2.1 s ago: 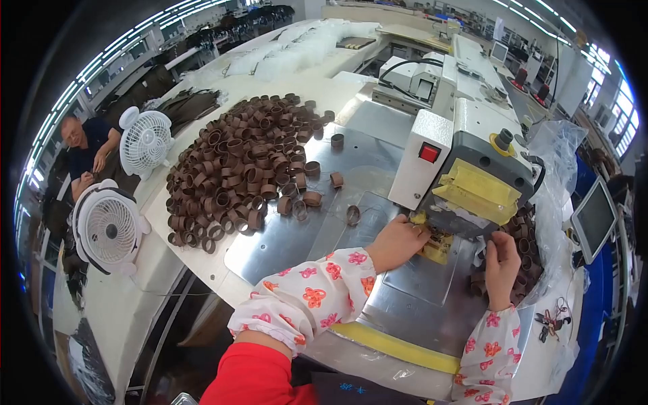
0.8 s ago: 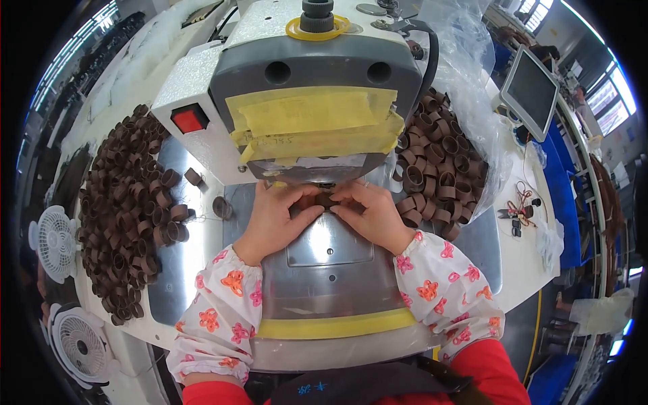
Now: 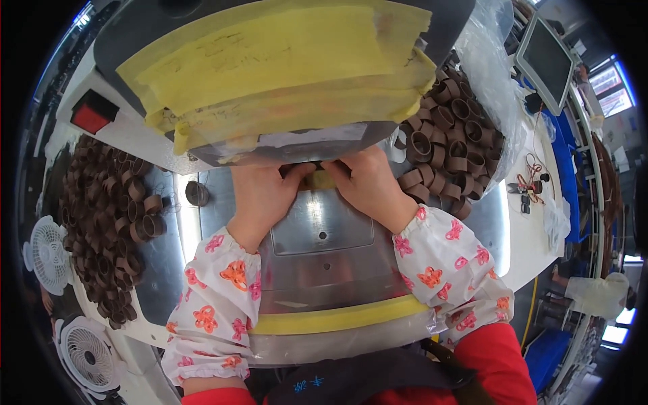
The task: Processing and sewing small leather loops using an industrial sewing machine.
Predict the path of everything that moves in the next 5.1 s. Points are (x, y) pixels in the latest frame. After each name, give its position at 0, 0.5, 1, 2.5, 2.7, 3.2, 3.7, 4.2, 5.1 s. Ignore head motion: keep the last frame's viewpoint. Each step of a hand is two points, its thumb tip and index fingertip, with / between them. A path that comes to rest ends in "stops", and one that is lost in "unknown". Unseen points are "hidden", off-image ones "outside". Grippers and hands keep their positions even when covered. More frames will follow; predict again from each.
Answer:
brown leather loop: (317, 167) (311, 163) (308, 161) (309, 180) (314, 178) (316, 176) (317, 176) (320, 174) (324, 165)
left hand: (306, 169)/(298, 159) (306, 165)/(302, 151) (303, 165)/(298, 157) (297, 180)/(301, 170) (303, 180)/(309, 160) (314, 187)/(307, 169) (314, 184)/(304, 170) (319, 175)/(311, 160) (322, 174)/(314, 162)
right hand: (332, 161)/(332, 160) (334, 159)/(336, 161) (330, 159)/(332, 163) (322, 202)/(319, 189) (323, 193)/(325, 182) (327, 188)/(329, 176) (389, 246)/(504, 187) (443, 117)/(499, 94) (340, 169)/(342, 162)

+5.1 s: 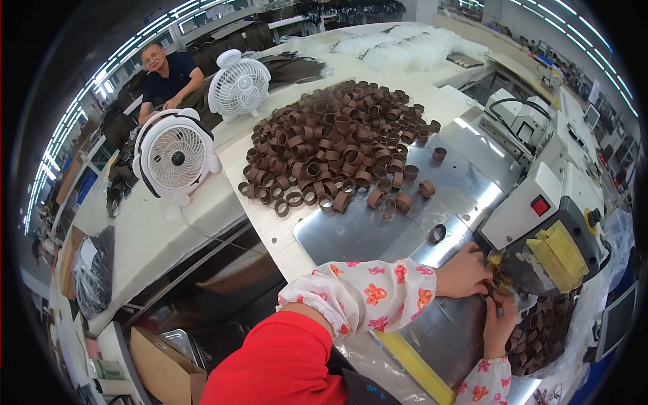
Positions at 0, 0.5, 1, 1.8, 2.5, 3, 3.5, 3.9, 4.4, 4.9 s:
brown leather loop: (493, 290) (489, 289) (488, 284) (487, 283) (486, 280) (483, 281) (456, 248) stops
brown leather loop: hidden hidden hidden hidden hidden hidden hidden (496, 313) (490, 293) (488, 287)
left hand: (482, 293)/(484, 283) (479, 292)/(480, 281) (480, 283)/(481, 273) (478, 280)/(483, 268) (478, 278)/(478, 269) (474, 279)/(475, 270) (451, 241)/(451, 233) (483, 284)/(488, 271) (486, 273)/(487, 270) (482, 288)/(483, 279)
right hand: (491, 299)/(496, 296) (489, 297)/(492, 295) (493, 293)/(496, 291) (497, 293)/(498, 293) (492, 292)/(491, 293) (482, 292)/(488, 291) (534, 312)/(536, 307) (506, 313)/(506, 306) (486, 299)/(495, 290) (485, 297)/(496, 288)

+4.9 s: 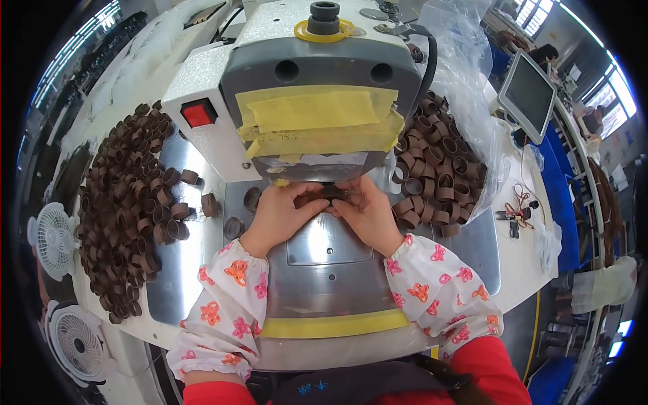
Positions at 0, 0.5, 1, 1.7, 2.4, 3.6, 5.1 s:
brown leather loop: (329, 193) (324, 193) (324, 194) (323, 191) (323, 188) (318, 214) (322, 190)
left hand: (323, 202)/(318, 191) (318, 201)/(312, 192) (322, 194)/(307, 194) (320, 195)/(307, 189) (320, 194)/(308, 186) (309, 199)/(307, 197) (314, 194)/(301, 194)
right hand: (336, 204)/(339, 186) (340, 197)/(340, 193) (341, 191)/(339, 189) (341, 191)/(342, 192) (340, 192)/(341, 192) (327, 228)/(326, 220) (341, 192)/(342, 191)

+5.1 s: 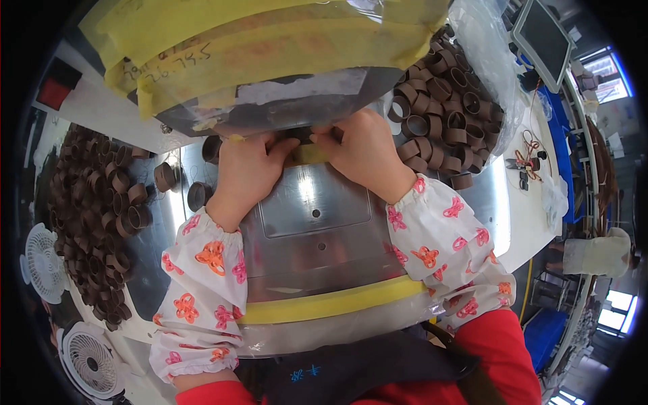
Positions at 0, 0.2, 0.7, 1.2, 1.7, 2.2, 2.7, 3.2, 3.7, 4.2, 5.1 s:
brown leather loop: (300, 136) (301, 133) (302, 130) (227, 174) (168, 183) stops
brown leather loop: hidden hidden hidden hidden hidden hidden (305, 151) (302, 142) (303, 137) (305, 140) (298, 136)
left hand: (290, 141)/(275, 143) (289, 140)/(278, 136) (291, 137)/(278, 134) (218, 185)/(212, 178) (257, 169)/(249, 143) (284, 137)/(279, 128) (293, 154)/(293, 141) (293, 153)/(288, 138) (298, 142)/(287, 138) (297, 142)/(288, 141) (291, 142)/(280, 138)
right hand: (324, 135)/(325, 135) (326, 134)/(325, 135) (325, 134)/(327, 136) (280, 194)/(282, 192) unknown

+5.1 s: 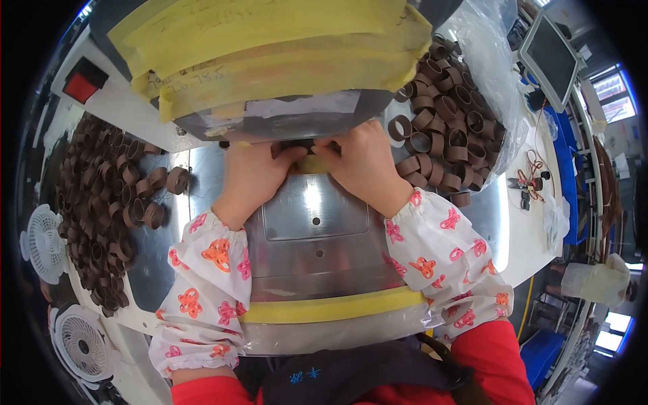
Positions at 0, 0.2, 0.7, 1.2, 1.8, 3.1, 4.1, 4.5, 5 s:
brown leather loop: (306, 146) (306, 145) (310, 173) (309, 162) (308, 148) (314, 152) (232, 178) (163, 152) (163, 152)
handful of brown leather loops: (149, 200) (149, 200) (149, 200) (149, 200) (149, 200) (149, 200) (149, 200) (151, 166) (137, 160)
left hand: (299, 151)/(289, 146) (298, 152)/(288, 147) (309, 180)/(294, 168) (305, 160)/(310, 161) (303, 157)/(291, 151) (301, 154)/(291, 148) (231, 184)/(223, 176) (172, 175)/(150, 154) (142, 163)/(131, 153)
right hand: (328, 145)/(329, 148) (327, 147)/(329, 148) (320, 167)/(332, 165) (298, 222)/(290, 221) (332, 153)/(329, 148) (329, 145)/(329, 147) (375, 133)/(377, 129) (410, 117)/(409, 113) (406, 129)/(403, 121)

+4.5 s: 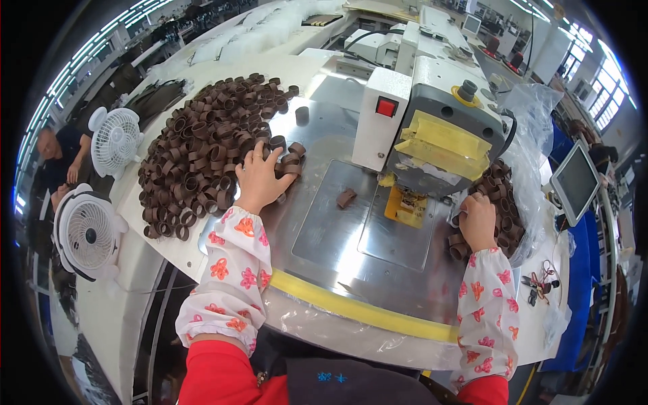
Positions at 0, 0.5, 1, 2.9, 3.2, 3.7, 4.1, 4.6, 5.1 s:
handful of brown leather loops: (286, 160) (277, 149) (262, 148) (272, 151) stops
left hand: (291, 177)/(282, 152) (274, 154)/(270, 140) (261, 146)/(246, 122) (395, 200)/(397, 201) (393, 204)/(396, 204) (394, 205)/(396, 204) (395, 205)/(397, 205) (391, 213)/(395, 209) (397, 218)/(392, 214)
right hand: (466, 213)/(466, 209) (461, 219)/(462, 212) (462, 221)/(459, 202) (411, 223)/(413, 210) (409, 221)/(412, 210) (409, 220)/(412, 209) (410, 219)/(413, 208) (404, 224)/(411, 215) (408, 219)/(410, 213)

